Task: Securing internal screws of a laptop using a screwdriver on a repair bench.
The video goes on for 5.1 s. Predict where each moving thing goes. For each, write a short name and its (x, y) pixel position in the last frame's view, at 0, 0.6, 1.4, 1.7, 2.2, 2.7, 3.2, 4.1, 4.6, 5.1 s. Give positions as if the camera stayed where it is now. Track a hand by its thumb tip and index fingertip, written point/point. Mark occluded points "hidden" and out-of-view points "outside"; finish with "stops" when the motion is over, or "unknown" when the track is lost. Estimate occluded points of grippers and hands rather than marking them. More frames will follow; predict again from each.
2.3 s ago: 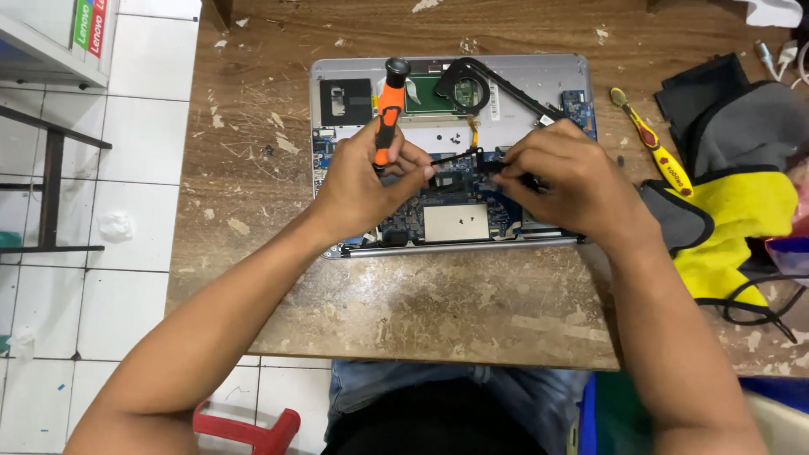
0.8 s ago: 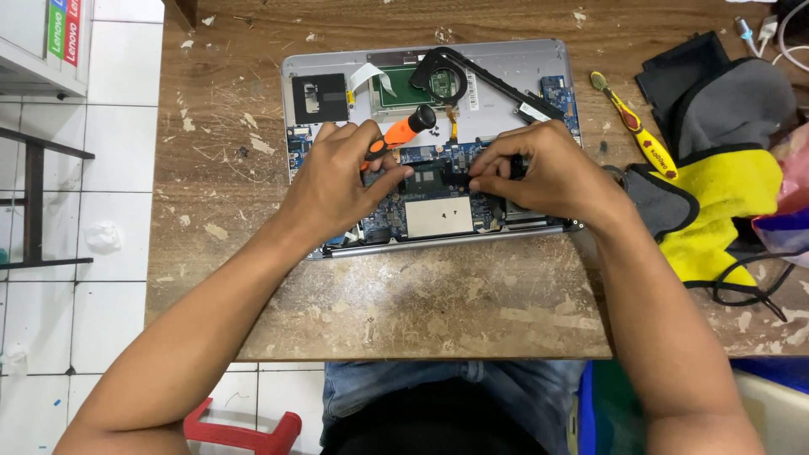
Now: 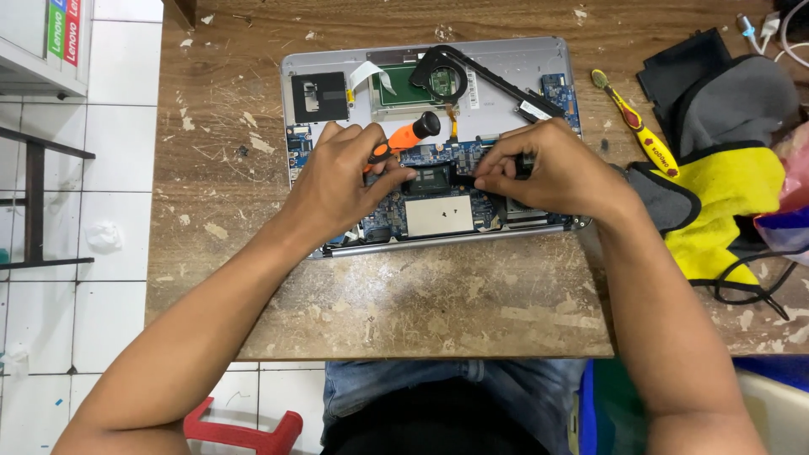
left hand: (405, 174)/(382, 170) (404, 174)/(383, 168) (391, 185)/(379, 170) stops
right hand: (483, 187)/(476, 183) (470, 184)/(467, 176) (458, 183)/(446, 165) (458, 182)/(446, 162) (458, 180)/(444, 169) (454, 185)/(447, 162) (450, 181)/(441, 157) (457, 169)/(450, 156) (459, 160)/(452, 154) (449, 177)/(443, 166)

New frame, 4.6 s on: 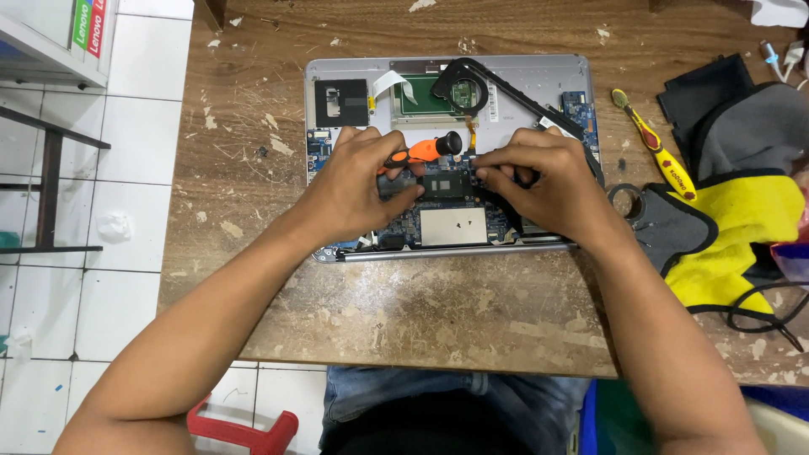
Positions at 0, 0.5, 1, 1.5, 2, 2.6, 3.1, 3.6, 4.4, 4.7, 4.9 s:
orange and black screwdriver: (420, 152) (420, 152) (428, 161) (436, 168) (433, 163) (433, 163) (429, 163) (429, 172) (400, 152) (395, 146) (388, 142)
thin black processor bracket: (463, 187) (457, 187) (457, 188) (450, 190) (446, 187) (451, 187) (455, 189) (458, 191) stops
left hand: (405, 195)/(393, 181) (409, 196)/(396, 180) (404, 196)/(401, 179) (406, 200)/(415, 181) (406, 196)/(409, 178) (409, 195)/(400, 184) (408, 201)/(400, 183) (413, 201)/(404, 184) (401, 164)/(376, 176) (394, 157)/(369, 171) (390, 150)/(365, 166)
right hand: (479, 172)/(472, 166) (467, 188)/(462, 177) (468, 191)/(464, 176) (451, 197)/(460, 185) (443, 198)/(449, 185) (458, 195)/(463, 181) (466, 196)/(470, 180) (470, 193)/(474, 175) (544, 135)/(555, 103) (546, 137)/(559, 111) (546, 137)/(561, 106)

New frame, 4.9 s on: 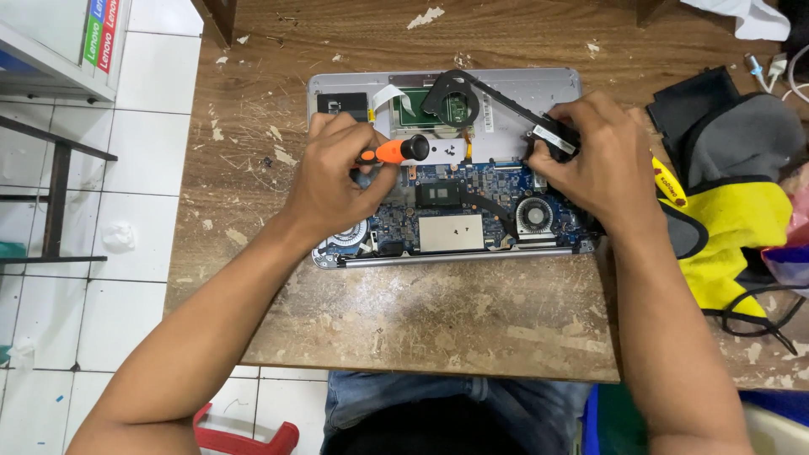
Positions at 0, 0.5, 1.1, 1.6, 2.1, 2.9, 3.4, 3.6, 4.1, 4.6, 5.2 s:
orange and black screwdriver: (387, 152) (423, 197) (413, 167) (407, 150) (410, 158) (414, 165) (418, 169) (418, 163) (431, 175) (436, 176) (434, 190)
black heat pipe assembly with two fan rings: (552, 134) (467, 175) (452, 176) (443, 180) (440, 186) (439, 192) stops
left hand: (389, 159)/(365, 175) (413, 199)/(396, 168) (397, 183)/(389, 179) (392, 192)/(380, 179) (389, 196)/(383, 180) (385, 203)/(387, 190) (388, 203)/(389, 193) (389, 200)/(386, 192) (397, 206)/(394, 203) (404, 205)/(406, 195) (408, 210)/(403, 201)
right hand: (540, 146)/(553, 117) (463, 194)/(468, 163) (464, 183)/(462, 159) (487, 193)/(479, 181) (482, 200)/(475, 191) (480, 206)/(469, 196) (478, 203)/(471, 194) (477, 203)/(470, 195) (479, 201)/(471, 194) stops

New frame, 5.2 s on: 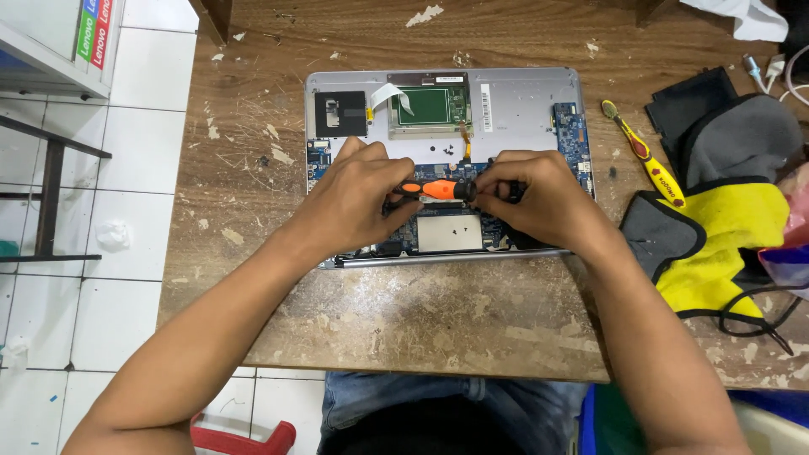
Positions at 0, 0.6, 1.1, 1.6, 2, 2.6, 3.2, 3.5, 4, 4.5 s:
orange and black screwdriver: (432, 190) (450, 180) (515, 150) (529, 137) (525, 137) (526, 136) (511, 158) stops
left hand: (406, 210)/(402, 202) (406, 193)/(419, 188) (431, 202)/(435, 125) (457, 254)/(457, 172) (453, 245)/(453, 168) (402, 194)/(435, 162) (431, 195)/(422, 185) (428, 190)/(427, 188) stops
right hand: (481, 199)/(475, 193) (465, 202)/(465, 163) (519, 154)/(538, 134) (543, 136)/(577, 112) (532, 137)/(562, 111) (535, 136)/(564, 112) (517, 153)/(550, 124) (514, 153)/(543, 130) (521, 153)/(548, 130) (507, 164)/(536, 134)

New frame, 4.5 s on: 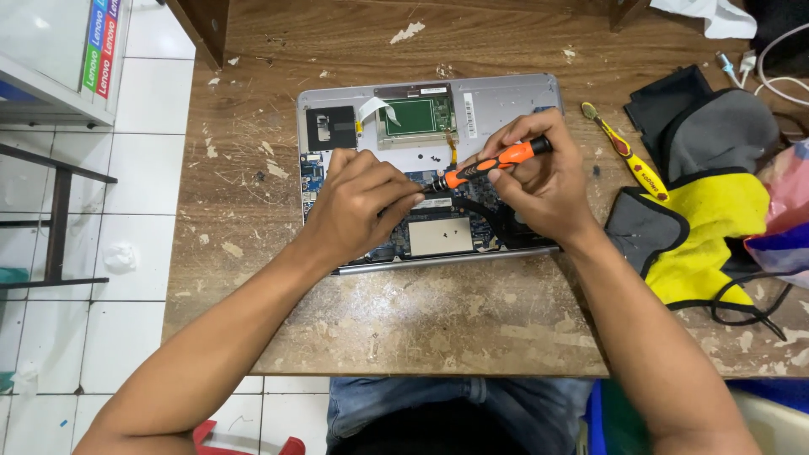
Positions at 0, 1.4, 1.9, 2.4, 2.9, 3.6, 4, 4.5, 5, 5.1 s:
orange and black screwdriver: (490, 163) (480, 155) (467, 162) (471, 157) (464, 163) (463, 164) (468, 163) (469, 160) (471, 157) (475, 156)
left hand: (420, 194)/(418, 194) (439, 233)/(437, 188) (420, 210)/(438, 186) (416, 210)/(432, 193) stops
right hand: (487, 167)/(512, 138) (479, 170)/(504, 129) (473, 180)/(478, 143) (461, 173)/(490, 124) (454, 179)/(472, 137) (452, 177)/(466, 137) (454, 177)/(473, 134) (460, 176)/(481, 131) (460, 174)/(485, 127) (461, 173)/(492, 130)

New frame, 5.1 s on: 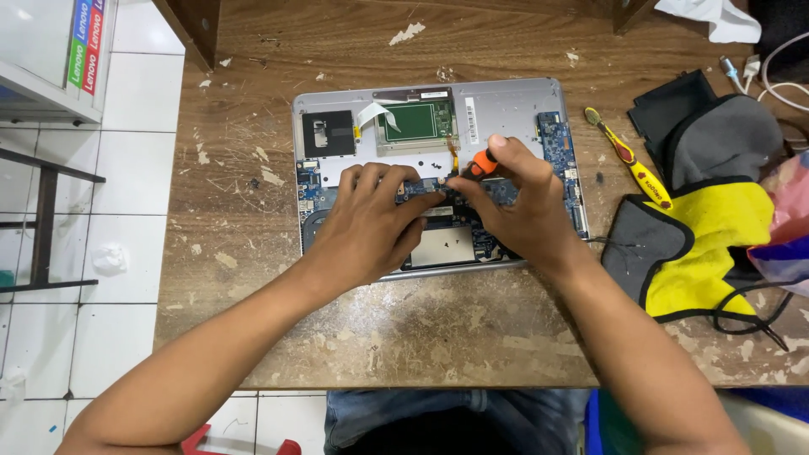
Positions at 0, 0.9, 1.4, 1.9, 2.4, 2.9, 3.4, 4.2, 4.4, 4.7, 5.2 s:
right hand: (463, 183)/(496, 140) (467, 179)/(504, 139) (470, 183)/(500, 143) (452, 187)/(478, 146) (455, 184)/(481, 139) (453, 188)/(484, 140) (457, 186)/(485, 140) (461, 183)/(493, 141) (456, 184)/(480, 140) (457, 183)/(484, 141) (463, 182)/(500, 132)

